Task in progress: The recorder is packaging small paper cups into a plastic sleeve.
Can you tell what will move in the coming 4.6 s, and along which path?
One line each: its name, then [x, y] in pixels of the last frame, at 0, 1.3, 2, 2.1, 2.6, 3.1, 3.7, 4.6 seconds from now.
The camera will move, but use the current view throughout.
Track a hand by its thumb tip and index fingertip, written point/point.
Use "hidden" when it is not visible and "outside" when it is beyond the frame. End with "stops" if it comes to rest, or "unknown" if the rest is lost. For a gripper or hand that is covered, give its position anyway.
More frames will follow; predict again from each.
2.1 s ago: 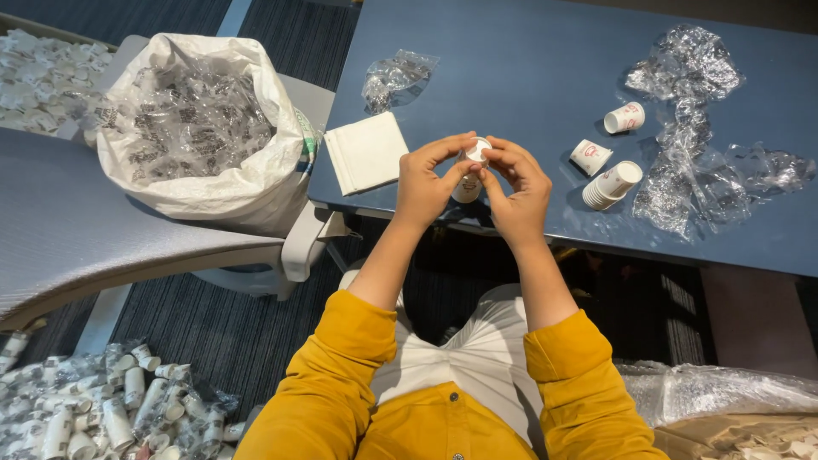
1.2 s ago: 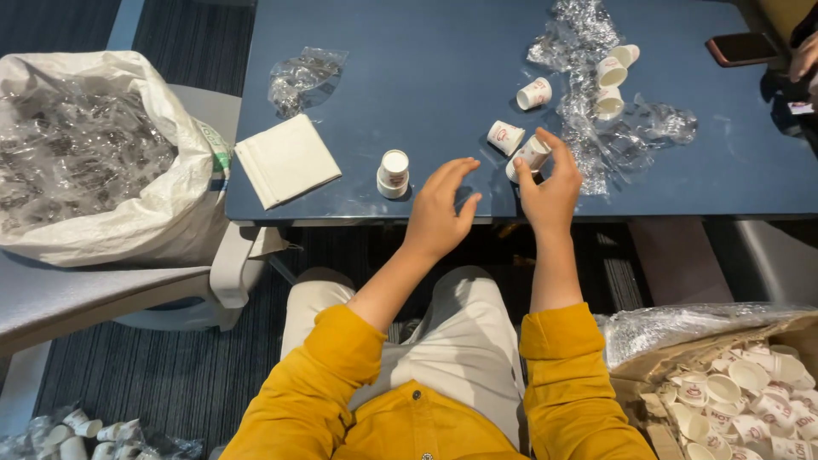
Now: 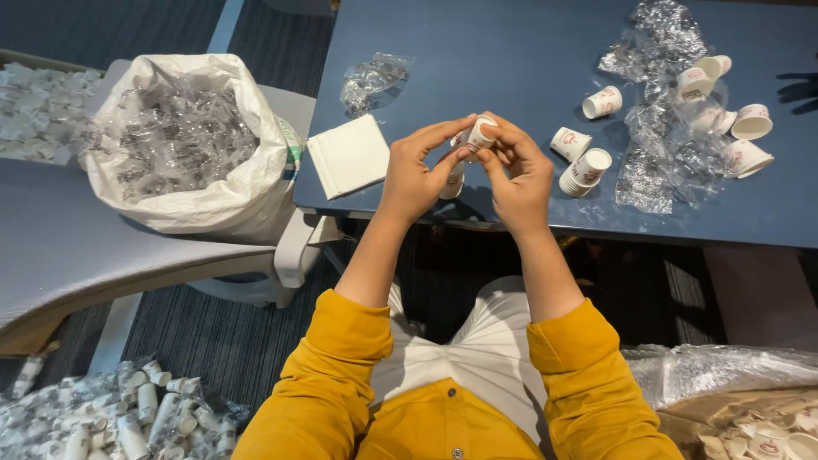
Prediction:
small white paper cup with red print: [482, 133] [445, 162] hidden hidden hidden hidden hidden hidden
small white paper cup with red print: [592, 165] [584, 158] [502, 144] [477, 143] [450, 159] [453, 174] [447, 165] [447, 165]
small white paper cup with red print: hidden hidden [581, 169] [581, 169] [581, 169] [581, 169] [575, 162] [596, 156]
short stack of nested paper cups: [580, 178] [569, 172] [572, 179] [572, 179] [572, 179] [572, 179] [564, 174] [577, 168]
left hand: [469, 149]/[472, 113] [573, 192]/[565, 147] [493, 160]/[495, 123] [468, 160]/[470, 120] [438, 172]/[449, 141] [435, 182]/[451, 152] [566, 197]/[557, 147] [581, 180]/[585, 138]
right hand: [482, 149]/[486, 128] [579, 162]/[600, 137] [512, 152]/[511, 131] [487, 154]/[486, 125] [457, 168]/[460, 139] [457, 182]/[459, 153] [565, 169]/[584, 143] [588, 157]/[610, 135]

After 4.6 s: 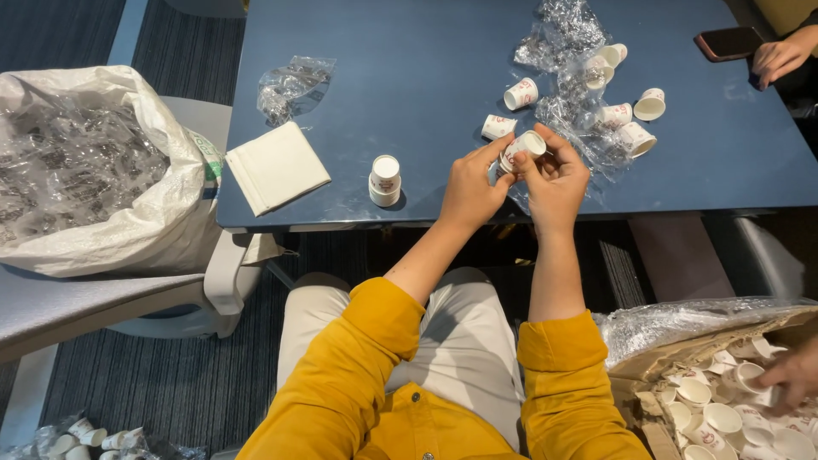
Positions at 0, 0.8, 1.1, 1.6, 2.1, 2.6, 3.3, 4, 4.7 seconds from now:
small white paper cup with red print: [524, 149] [559, 152] [547, 152] [453, 149] [385, 165] stops
small white paper cup with red print: hidden [516, 142] [510, 155] [506, 159] [502, 164] [502, 164] [530, 139] [518, 146] [554, 153]
small white paper cup with red print: hidden hidden hidden hidden hidden hidden hidden [484, 170] [500, 162]
left hand: [514, 173]/[512, 132] [521, 165]/[509, 134] [512, 180]/[499, 142] [448, 163]/[444, 125] [376, 174]/[380, 135] [373, 179]/[376, 154] [505, 188]/[490, 141] [486, 187]/[469, 161] [494, 179]/[490, 146]
right hand: [517, 150]/[536, 127] [551, 151]/[580, 132] [538, 160]/[562, 136] [460, 164]/[470, 126] [395, 168]/[391, 142] [488, 161]/[490, 136] [525, 143]/[542, 116] [528, 145]/[528, 126] [552, 152]/[569, 137]

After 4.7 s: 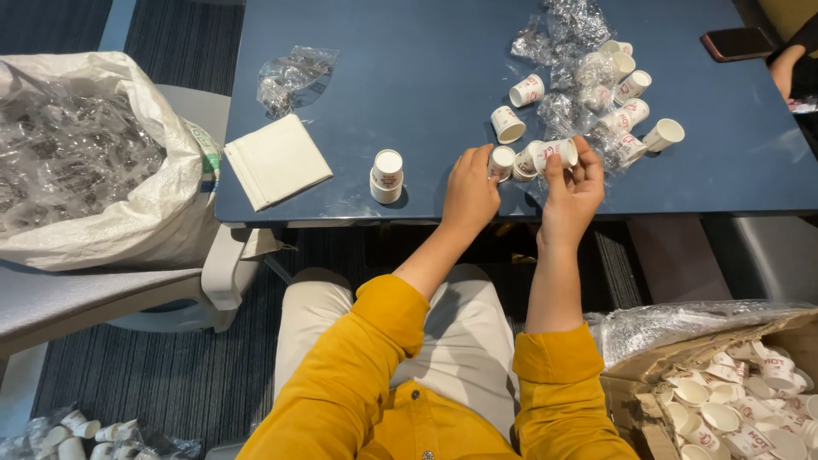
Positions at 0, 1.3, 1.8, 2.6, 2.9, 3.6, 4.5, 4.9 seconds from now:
small white paper cup with red print: [556, 155] [387, 161] [381, 174] [381, 174] hidden hidden hidden hidden
small white paper cup with red print: [501, 162] [492, 165] [492, 165] [467, 158] [390, 161] [380, 166] stops
small white paper cup with red print: [507, 124] [507, 124] [507, 124] [507, 124] [507, 124] [507, 124] [476, 176] [485, 183]
left hand: [494, 179]/[491, 146] [375, 176]/[373, 151] [358, 184]/[353, 166] [463, 177]/[453, 142] [383, 172]/[375, 147] [370, 189]/[358, 158] [474, 174]/[469, 151] [476, 180]/[470, 161]
right hand: [554, 154]/[571, 139] [398, 168]/[398, 134] [433, 175]/[436, 135] [473, 164]/[491, 134] [399, 169]/[400, 142] [399, 189]/[402, 145] [470, 202]/[483, 159] [483, 206]/[503, 167]

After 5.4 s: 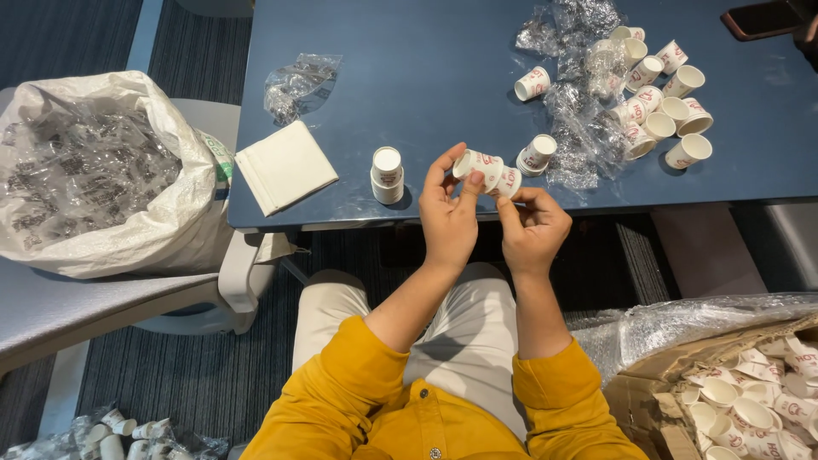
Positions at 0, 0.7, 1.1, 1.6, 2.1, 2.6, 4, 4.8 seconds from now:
small white paper cup with red print: [477, 170] [481, 182] [429, 182] [408, 178] [404, 170] [399, 154] [388, 164] hidden
small white paper cup with red print: [506, 181] [513, 176] [505, 177] [505, 177] [505, 177] [505, 177] [504, 170] [390, 159]
left hand: [480, 174]/[466, 148] [482, 184]/[471, 158] [432, 192]/[412, 161] [393, 171]/[395, 148] [390, 188]/[375, 143] [375, 168]/[375, 142] [501, 190]/[497, 151] [384, 172]/[380, 130]
right hand: [501, 196]/[505, 191] [504, 192]/[530, 185] [468, 187]/[483, 176] [420, 166]/[416, 156] [424, 173]/[423, 160] [406, 170]/[413, 145] [511, 187]/[519, 164] [400, 168]/[400, 143]

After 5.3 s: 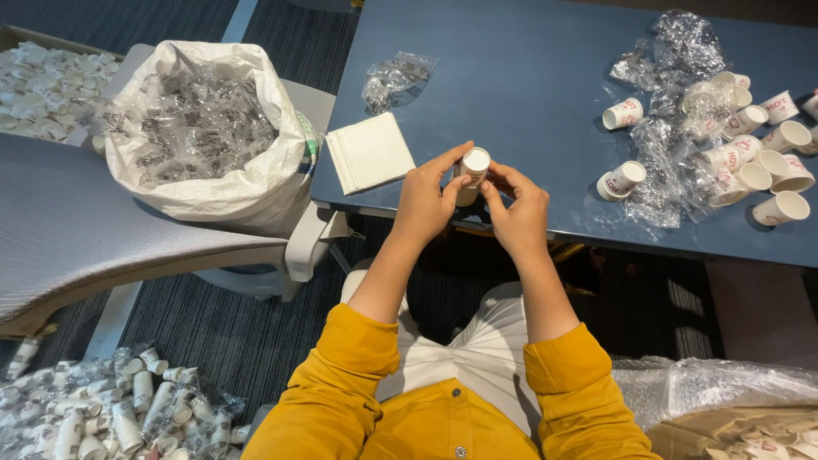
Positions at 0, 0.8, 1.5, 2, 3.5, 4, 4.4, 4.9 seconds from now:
small white paper cup with red print: [626, 176] [602, 179] [637, 176] [529, 182] [477, 157] [472, 169] [466, 158] [466, 158]
small white paper cup with red print: hidden hidden [602, 185] [602, 185] [602, 185] [602, 185] [592, 179] [580, 186]
short stack of nested paper cups: [616, 185] [588, 186] [597, 182] [593, 195] [593, 195] [593, 195] [588, 186] [577, 193]
left hand: [470, 178]/[472, 142] [583, 206]/[578, 155] [583, 186]/[590, 146] [517, 187]/[541, 145] [462, 164]/[469, 135] [463, 185]/[468, 149] [534, 209]/[535, 175] [579, 202]/[576, 176]
right hand: [482, 181]/[486, 159] [591, 184]/[617, 166] [636, 181]/[659, 165] [549, 176]/[540, 159] [485, 163]/[486, 135] [481, 186]/[490, 148] [582, 192]/[614, 165] [581, 192]/[601, 177]

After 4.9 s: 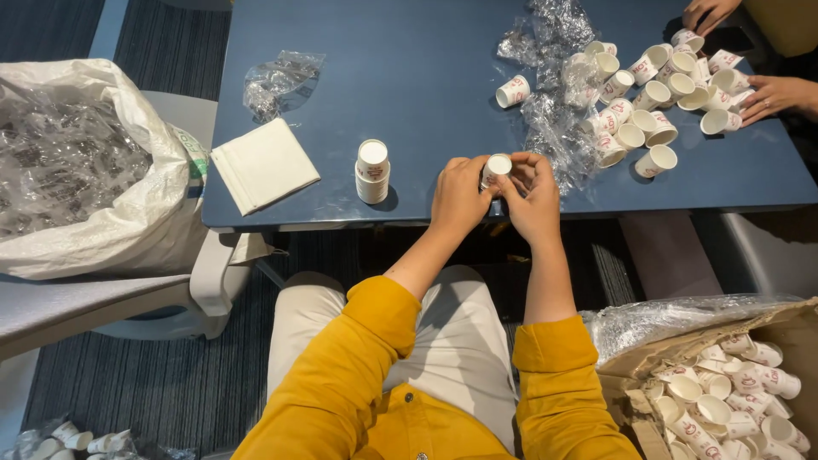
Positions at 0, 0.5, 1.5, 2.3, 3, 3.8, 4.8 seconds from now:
small white paper cup with red print: [496, 170] [500, 168] [461, 176] [378, 160] stops
small white paper cup with red print: hidden hidden hidden [494, 178] [499, 173] [532, 163] [497, 172]
left hand: [498, 186]/[490, 161] [496, 187]/[488, 155] [443, 199]/[440, 168] [368, 169]/[369, 148] [487, 204]/[471, 157] [479, 180]/[480, 161] [484, 186]/[485, 148]
right hand: [498, 176]/[514, 158] [496, 170]/[508, 152] [473, 179]/[472, 145] [385, 168]/[389, 144] [494, 179]/[510, 150] [527, 165]/[547, 141] [514, 179]/[516, 152]

